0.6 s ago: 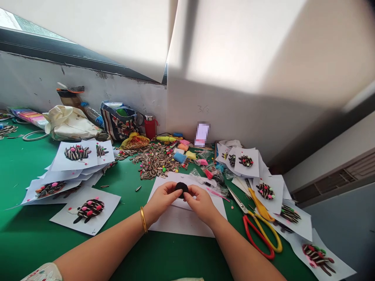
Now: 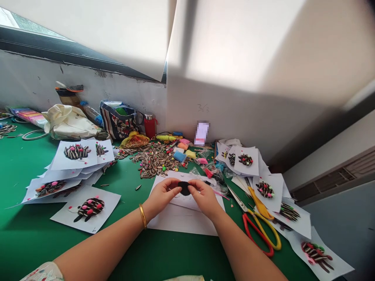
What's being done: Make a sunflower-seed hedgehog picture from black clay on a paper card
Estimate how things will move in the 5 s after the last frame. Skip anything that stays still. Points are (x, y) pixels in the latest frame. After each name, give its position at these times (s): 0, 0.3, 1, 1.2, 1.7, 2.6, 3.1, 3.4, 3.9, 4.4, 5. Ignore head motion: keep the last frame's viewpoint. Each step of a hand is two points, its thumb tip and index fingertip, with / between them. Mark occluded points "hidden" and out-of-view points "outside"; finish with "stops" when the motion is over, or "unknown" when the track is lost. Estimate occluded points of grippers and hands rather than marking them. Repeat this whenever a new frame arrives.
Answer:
left hand: (181, 188)/(181, 183) (178, 202)/(183, 183) (177, 204)/(186, 191) (178, 205)/(188, 193) (177, 205)/(187, 194) (178, 198)/(182, 185) (178, 198)/(182, 185) (178, 198)/(183, 185) (180, 197)/(188, 189) stops
right hand: (189, 187)/(186, 186) (195, 183)/(191, 183) (190, 187)/(188, 184) (193, 184)/(189, 182) (197, 188)/(189, 184) (192, 195)/(184, 187) (191, 196)/(182, 187) (196, 192)/(186, 182) (197, 193)/(186, 187) (201, 195)/(191, 190) (202, 195)/(189, 187)

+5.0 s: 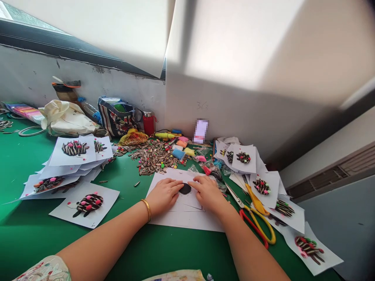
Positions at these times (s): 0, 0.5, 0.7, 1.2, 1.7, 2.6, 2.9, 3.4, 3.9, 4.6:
right hand: (200, 192)/(187, 184) (199, 194)/(190, 192) (200, 193)/(189, 189) (200, 194)/(188, 191) (201, 192)/(189, 189) (199, 195)/(187, 190) (198, 195)/(187, 193) (196, 196)/(185, 194) (194, 196)/(183, 194) (191, 198)/(180, 195)

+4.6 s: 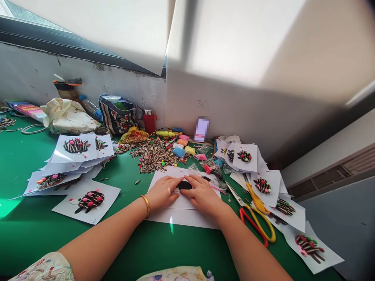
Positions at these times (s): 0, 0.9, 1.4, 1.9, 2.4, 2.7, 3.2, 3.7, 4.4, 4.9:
right hand: (191, 196)/(181, 193) (190, 195)/(179, 191) (192, 194)/(180, 191) (190, 190)/(186, 177) (189, 186)/(189, 172) (189, 188)/(188, 173) (193, 182)/(193, 170) (193, 183)/(192, 170) (185, 196)/(180, 189) (183, 197)/(179, 189)

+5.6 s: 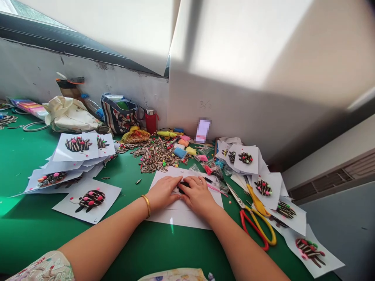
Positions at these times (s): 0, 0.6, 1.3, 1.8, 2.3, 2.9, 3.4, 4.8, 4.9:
left hand: (181, 197)/(184, 178) (179, 196)/(184, 179) (178, 196)/(183, 176) (179, 196)/(184, 176) (178, 196)/(183, 176) (179, 196)/(183, 176) (179, 197)/(183, 176) (173, 192)/(177, 184) (172, 192)/(174, 189)
right hand: (180, 196)/(178, 185) (183, 192)/(180, 182) (183, 191)/(178, 185) (183, 191)/(178, 186) (185, 189)/(181, 182) (185, 192)/(179, 186) (186, 196)/(180, 192) stops

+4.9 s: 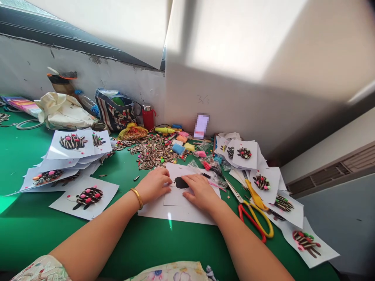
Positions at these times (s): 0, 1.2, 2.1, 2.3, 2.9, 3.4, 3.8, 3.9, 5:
left hand: (170, 188)/(172, 186) (173, 185)/(177, 172) (173, 188)/(177, 171) (173, 187)/(177, 171) (173, 188)/(183, 181) (172, 188)/(183, 183) (171, 188)/(183, 183) (171, 188)/(183, 180) (175, 191)/(178, 171)
right hand: (184, 193)/(181, 178) (185, 194)/(179, 186) (183, 191)/(176, 191) (183, 191)/(176, 191) (191, 186)/(183, 177) (193, 184)/(185, 178) (192, 184)/(184, 180) (192, 183)/(184, 179) (193, 181)/(186, 173)

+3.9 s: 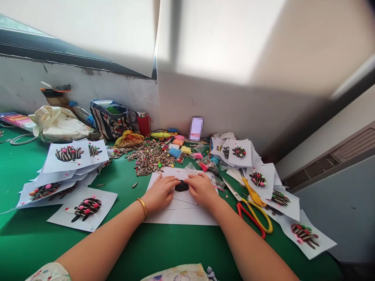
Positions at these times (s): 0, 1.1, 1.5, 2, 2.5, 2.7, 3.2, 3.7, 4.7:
left hand: (170, 192)/(181, 184) (174, 195)/(176, 175) (169, 179)/(172, 172) (166, 172)/(165, 165) (174, 179)/(175, 177) (174, 177)/(174, 178) (174, 178)/(175, 177) (169, 178)/(169, 172) (176, 197)/(184, 193)
right hand: (190, 186)/(183, 182) (192, 184)/(184, 177) (193, 184)/(185, 175) (192, 176)/(190, 174) unknown

